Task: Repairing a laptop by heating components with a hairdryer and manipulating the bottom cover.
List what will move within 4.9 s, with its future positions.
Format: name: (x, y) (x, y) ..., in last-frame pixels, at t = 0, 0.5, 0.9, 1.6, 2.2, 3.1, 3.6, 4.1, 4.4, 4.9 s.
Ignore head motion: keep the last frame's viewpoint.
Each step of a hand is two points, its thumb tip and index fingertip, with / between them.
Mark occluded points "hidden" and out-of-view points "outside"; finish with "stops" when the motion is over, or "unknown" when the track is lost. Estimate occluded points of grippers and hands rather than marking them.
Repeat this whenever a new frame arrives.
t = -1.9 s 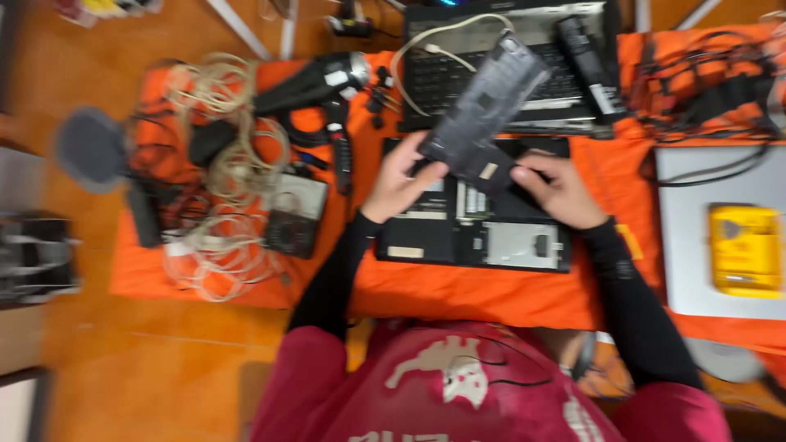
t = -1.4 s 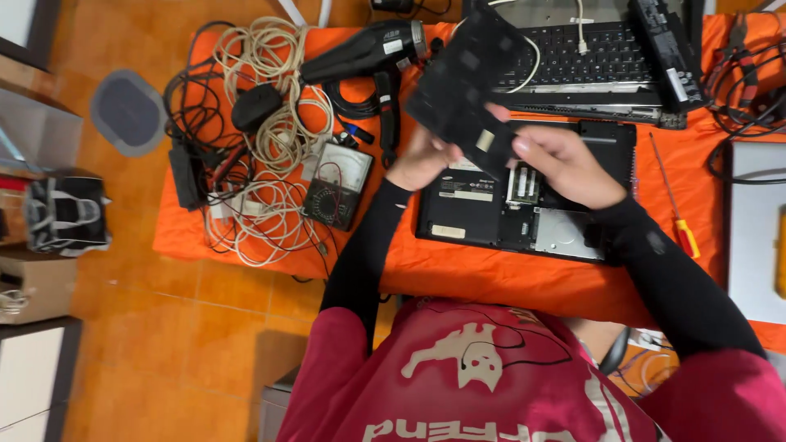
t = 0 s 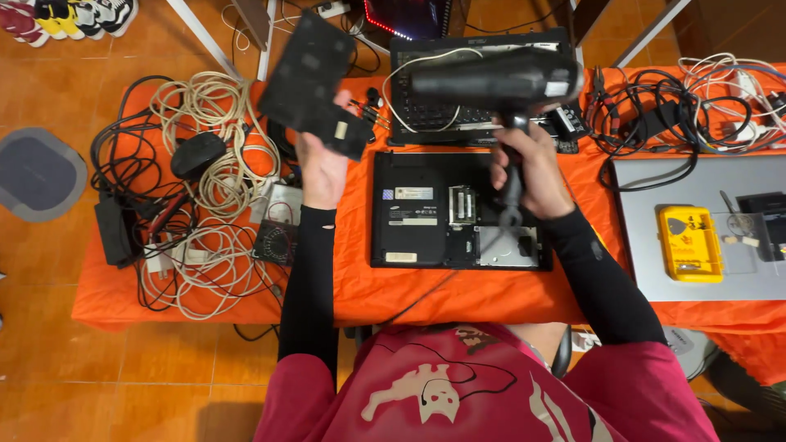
black laptop bottom cover panel: (312, 86) (387, 88) (393, 85) (403, 95) (384, 99) (411, 102) (417, 105) (433, 110) (419, 117) (430, 136)
black hairdryer: (506, 82) (564, 112) (553, 112) (566, 112) (572, 108) (579, 109) (578, 121) (614, 101) (616, 97) (625, 95)
left hand: (295, 134)/(310, 95) (403, 155)/(395, 106) (408, 156)/(399, 113) (415, 156)/(408, 115) (418, 161)/(410, 133) (424, 169)/(421, 145) (434, 175)/(419, 120) (439, 182)/(422, 112) (427, 184)/(433, 149) (424, 197)/(432, 149)
right hand: (502, 135)/(496, 124) (534, 169)/(538, 171) (523, 180)/(521, 189) (524, 176)/(521, 179) (525, 176)/(521, 175) (523, 180)/(525, 189) (518, 193)/(516, 188) (538, 174)/(533, 179) (540, 168)/(540, 172) (544, 165)/(543, 170)

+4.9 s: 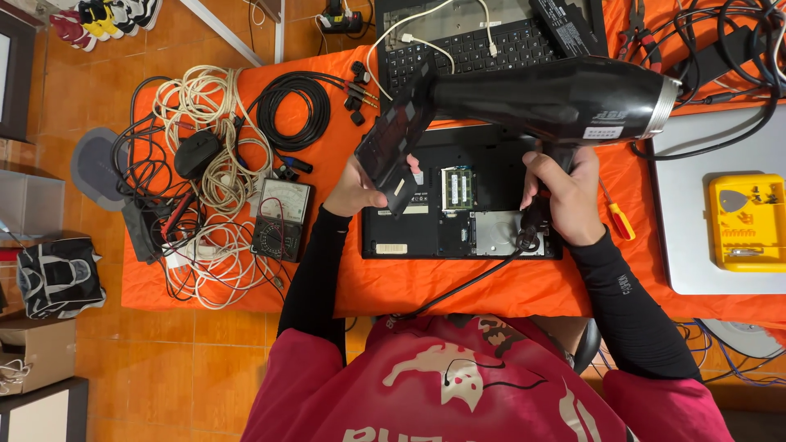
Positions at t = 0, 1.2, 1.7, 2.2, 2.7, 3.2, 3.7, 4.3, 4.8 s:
black laptop bottom cover panel: (395, 133) (404, 122) (410, 129) (395, 108) (405, 112) (406, 99) (407, 101) (403, 96) (410, 111)
black hairdryer: (562, 102) (550, 123) (579, 96) (561, 101) (555, 104) (526, 128) (548, 115) (546, 118) (562, 124)
left hand: (388, 205)/(406, 143) (397, 187)/(406, 136) (383, 177)/(409, 146) (367, 165)/(397, 130) (392, 173)/(408, 130) (393, 170)/(398, 121) (405, 178)/(408, 126) (407, 179)/(396, 119) (411, 189)/(402, 123)
right hand: (531, 156)/(530, 161) (522, 176)/(519, 178) (544, 146)/(546, 146) (530, 154)/(529, 156) (526, 158)/(524, 162) (508, 185)/(505, 183) (521, 168)/(517, 168) (520, 169)/(517, 179) (531, 172)/(529, 175)

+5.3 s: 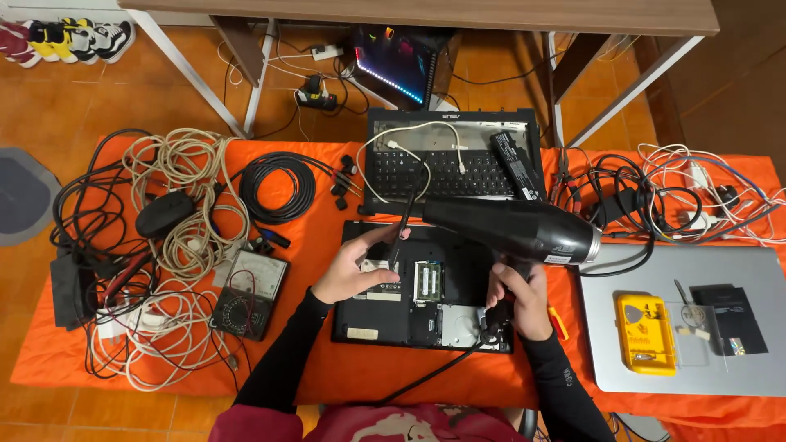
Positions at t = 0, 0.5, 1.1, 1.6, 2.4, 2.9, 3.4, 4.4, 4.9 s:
left hand: (398, 279)/(399, 223) (401, 282)/(405, 232) (367, 246)/(397, 227) (365, 249)/(392, 230) (388, 266)/(398, 235) (381, 269)/(395, 237) (376, 265)/(392, 232) (391, 267)/(400, 233) (394, 265)/(400, 231)
right hand: (500, 266)/(497, 272) (507, 262)/(506, 278) (499, 263)/(499, 262) (503, 259)/(503, 256) (497, 267)/(494, 269) (503, 259)/(503, 260) (494, 265)/(493, 271) (495, 271)/(490, 276) (489, 274)/(485, 270)

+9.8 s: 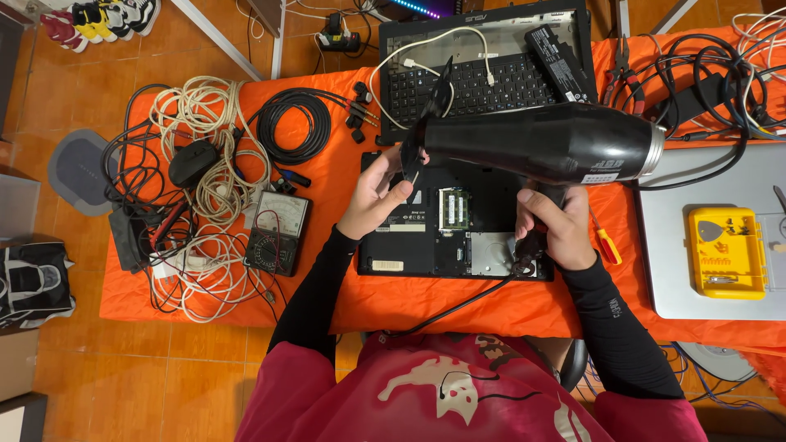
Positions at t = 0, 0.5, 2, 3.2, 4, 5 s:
black laptop bottom cover panel: (421, 128) (424, 132) (423, 133) (416, 133) (421, 138) (386, 115)
black hairdryer: (555, 144) (564, 138) (564, 135) (578, 129) (584, 126) (516, 157)
left hand: (411, 187)/(419, 153) (412, 191)/(420, 152) (410, 191)/(419, 153) (390, 182)/(410, 156) (390, 180)/(411, 155) (397, 179)/(388, 130)
right hand: (524, 193)/(520, 189) (533, 186)/(530, 193) (532, 185)/(532, 187) (544, 175)/(541, 171) (546, 172)/(543, 172) (501, 209)/(501, 212)

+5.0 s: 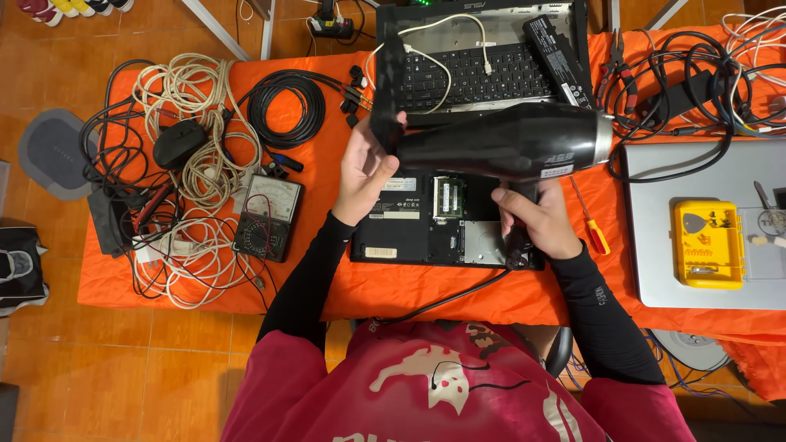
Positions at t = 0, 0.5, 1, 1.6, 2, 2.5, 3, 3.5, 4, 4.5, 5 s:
black laptop bottom cover panel: (387, 93) (349, 82) (369, 87) (413, 101) (424, 113) (426, 108) (423, 117) (411, 120) (411, 120) (411, 116) (406, 109)
black hairdryer: (516, 141) (508, 139) (517, 134) (545, 136) (564, 125) (567, 120) (579, 114) (585, 111) (582, 112) (583, 111) (575, 111)
left hand: (397, 160)/(388, 110) (376, 146)/(352, 102) (385, 156)/(377, 114) (414, 170)/(406, 119) (417, 175)/(418, 128) (412, 178)/(418, 134) (398, 175)/(415, 137) (374, 153)/(400, 130) stops
right hand: (500, 194)/(500, 197) (496, 191)/(499, 185) (502, 186)/(503, 184) (518, 186)/(512, 171) (531, 175)/(529, 173) (532, 170)/(531, 172) (541, 161)/(539, 164) (547, 156)/(544, 171) (545, 157)/(542, 171) (546, 156)/(544, 165) (541, 157)/(539, 160)

